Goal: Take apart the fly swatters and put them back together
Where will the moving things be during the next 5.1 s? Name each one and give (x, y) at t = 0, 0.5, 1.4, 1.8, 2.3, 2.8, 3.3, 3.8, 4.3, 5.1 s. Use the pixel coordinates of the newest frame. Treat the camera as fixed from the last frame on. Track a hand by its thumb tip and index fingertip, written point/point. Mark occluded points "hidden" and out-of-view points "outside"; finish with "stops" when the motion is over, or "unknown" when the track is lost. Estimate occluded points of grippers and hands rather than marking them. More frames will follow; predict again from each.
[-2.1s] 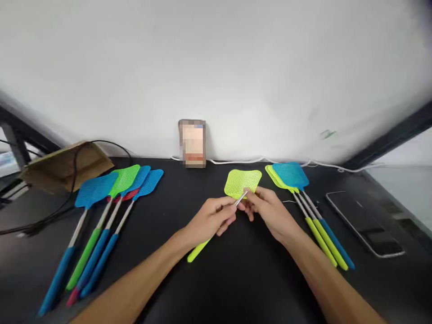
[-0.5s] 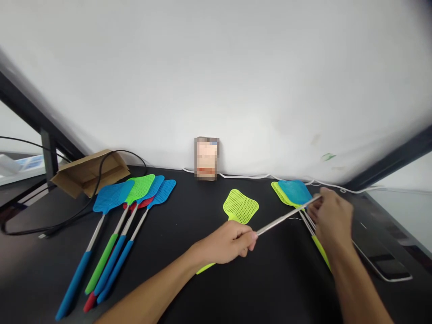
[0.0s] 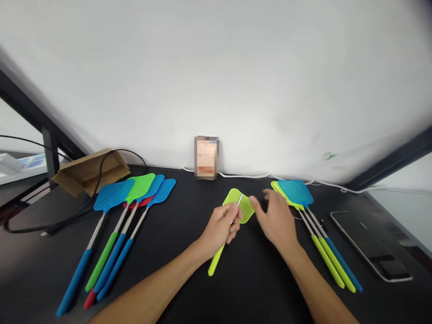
lime-green fly swatter head: (238, 204) (244, 211) (248, 197) (268, 190) (270, 190) (270, 184) (273, 184) (275, 182) (271, 183) (270, 184)
lime-green swatter handle with telescopic rod: (223, 240) (226, 240) (223, 239) (228, 242) (228, 241) (226, 237) (229, 237) (224, 238) (221, 231) (224, 236)
left hand: (238, 203)/(240, 219) (245, 208)/(244, 223) (244, 208)/(244, 223) (250, 220)/(256, 227) (250, 221)/(256, 230) (249, 217)/(255, 227) (250, 216)/(255, 225) (247, 214)/(252, 224) (244, 212)/(250, 223) (247, 214)/(252, 224)
right hand: (252, 199)/(260, 196) (243, 214)/(253, 204) (252, 201)/(256, 211) (270, 193)/(272, 192) (273, 192)/(274, 191) (271, 193)/(271, 193) (270, 192)/(270, 193) (272, 191)/(268, 195) (269, 192)/(265, 198) (270, 194)/(268, 201)

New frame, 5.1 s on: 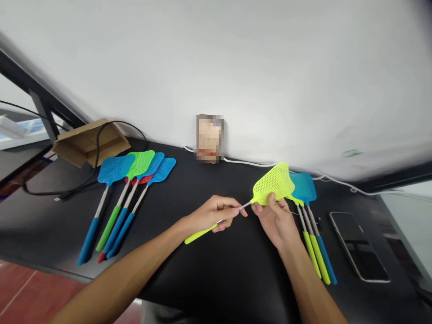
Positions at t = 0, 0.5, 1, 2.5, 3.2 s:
lime-green fly swatter head: (273, 184) (264, 183) (259, 180) (240, 152) (258, 163)
lime-green swatter handle with telescopic rod: (217, 224) (213, 224) (213, 225) (223, 213) (223, 221)
left hand: (242, 209)/(246, 216) (242, 208)/(246, 212) (238, 202)/(242, 213) (236, 184)/(237, 190) (239, 189)/(244, 195)
right hand: (270, 192)/(267, 198) (262, 195)/(261, 200) (266, 192)/(249, 201) (239, 204)/(243, 222) (255, 178)/(253, 188)

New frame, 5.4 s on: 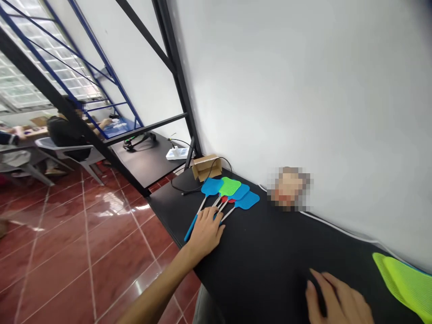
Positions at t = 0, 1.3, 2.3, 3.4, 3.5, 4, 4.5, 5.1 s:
blue fly swatter head: (241, 191) (241, 191) (310, 219) (336, 220) (334, 219) (343, 231) (341, 242) (344, 244)
telescopic metal swatter rod: hidden hidden (316, 267) (322, 279) (320, 278) (317, 284) (323, 270) (307, 277)
blue swatter handle grip: hidden hidden (320, 322) outside outside (337, 290) stops
left hand: (223, 225)/(225, 218) (224, 221)/(222, 222) (330, 284)/(328, 291) (334, 265)/(341, 262) (334, 269)/(341, 261) (332, 275)/(341, 275) (334, 270)/(328, 272) (335, 260)/(333, 275)

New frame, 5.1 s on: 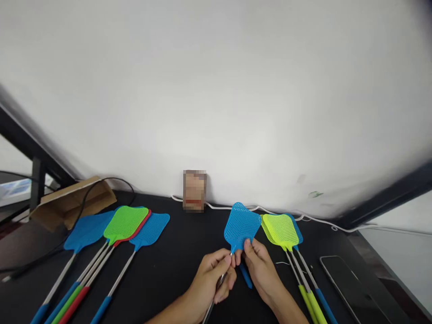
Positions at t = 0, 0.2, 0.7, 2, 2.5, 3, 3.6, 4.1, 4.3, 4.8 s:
blue fly swatter head: (242, 227) (247, 232) (252, 236) (248, 242) (255, 244) (245, 246) (232, 253) stops
telescopic metal swatter rod: (219, 288) (215, 301) (216, 307) (208, 315) (206, 314) (200, 284) (208, 290) (213, 288) stops
blue swatter handle grip: (246, 274) (246, 274) (246, 274) (246, 274) (246, 274) (246, 274) (246, 274) (227, 279) (227, 278) (237, 267)
left hand: (233, 253)/(236, 268) (236, 260)/(240, 274) (239, 267)/(243, 280) (235, 271)/(231, 288) (235, 276)/(233, 289) (217, 246)/(222, 258) (214, 249)/(215, 231) (217, 257)/(211, 266) (215, 256)/(211, 265) (220, 265)/(209, 266)
right hand: (246, 239)/(240, 258) (248, 240)/(245, 258) (243, 250)/(245, 259) (249, 251)/(248, 256) (253, 248)/(253, 246) (251, 241)/(257, 233) (235, 260)/(242, 272) (221, 288)/(236, 296) (224, 284)/(236, 300) (232, 271)/(244, 290)

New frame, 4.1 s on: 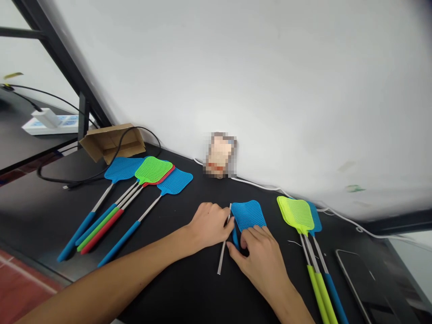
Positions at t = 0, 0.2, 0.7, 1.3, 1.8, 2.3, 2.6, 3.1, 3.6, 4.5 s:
telescopic metal swatter rod: (225, 239) (224, 239) (226, 241) (225, 212) (211, 189) (215, 191) (217, 191) (223, 195) (226, 201) (251, 230)
blue swatter handle grip: (236, 238) (236, 237) (249, 231) (246, 230) (246, 227) (250, 227) (248, 226) (248, 230) (249, 235) (205, 255)
left hand: (232, 216)/(225, 223) (230, 216)/(224, 223) (233, 224)/(222, 223) (226, 195)/(226, 208) (209, 180)/(207, 188) (213, 184)/(211, 188) (218, 186)/(216, 190) (227, 190)/(228, 199) (234, 199)/(232, 207) (253, 231)/(242, 248)
right hand: (231, 241)/(245, 251) (235, 239)/(245, 254) (246, 231)/(255, 248) (243, 231)/(250, 244) (248, 231)/(249, 224) (250, 228)/(251, 223) (250, 229)/(250, 222) (248, 233)/(248, 224) (247, 234)/(246, 233) (260, 223)/(252, 225)

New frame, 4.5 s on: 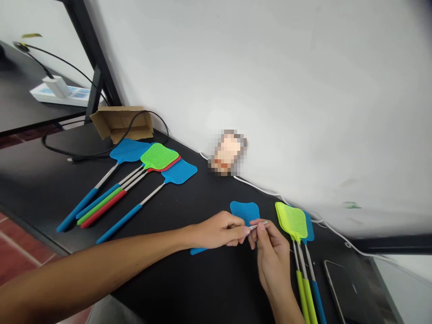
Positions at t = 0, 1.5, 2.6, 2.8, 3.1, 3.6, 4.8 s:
blue fly swatter head: (245, 213) (245, 213) (282, 213) (307, 209) (296, 210) (296, 211) (286, 217)
telescopic metal swatter rod: (250, 229) (263, 235) (245, 222) (248, 226) (250, 227) (249, 227) (244, 229)
left hand: (254, 230)/(239, 244) (253, 241)/(238, 254) (249, 219)/(249, 228) (252, 227)/(249, 233) stops

